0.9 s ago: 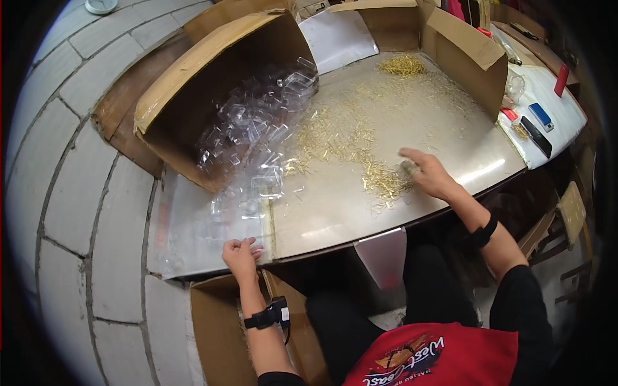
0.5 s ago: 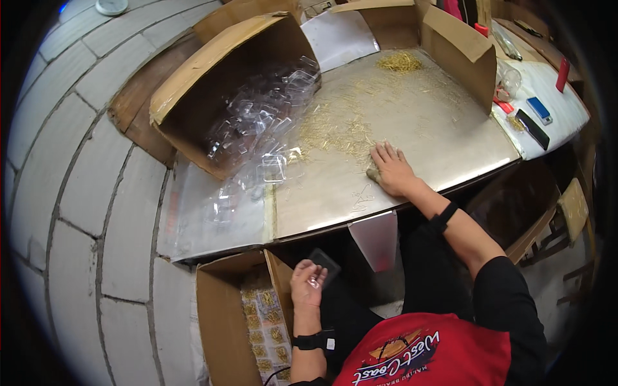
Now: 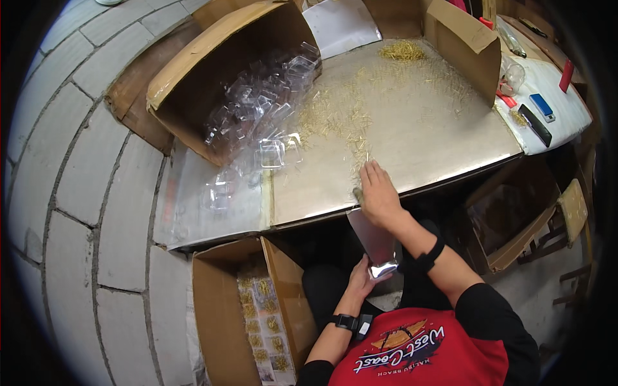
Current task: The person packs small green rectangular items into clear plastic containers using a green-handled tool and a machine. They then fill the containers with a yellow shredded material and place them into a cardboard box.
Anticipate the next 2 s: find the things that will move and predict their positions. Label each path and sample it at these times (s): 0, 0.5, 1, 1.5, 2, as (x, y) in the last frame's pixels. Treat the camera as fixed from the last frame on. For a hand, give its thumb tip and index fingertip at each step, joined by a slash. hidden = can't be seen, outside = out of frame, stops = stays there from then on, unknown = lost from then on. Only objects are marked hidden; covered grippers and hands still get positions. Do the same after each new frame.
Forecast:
bunch of small gold pins: (361, 178) (373, 244) (375, 251) (377, 257) (382, 264)
right hand: (358, 189)/(363, 168) (374, 209)/(372, 187) (364, 231)/(359, 213) (374, 219)/(366, 201) (396, 221)/(389, 209)

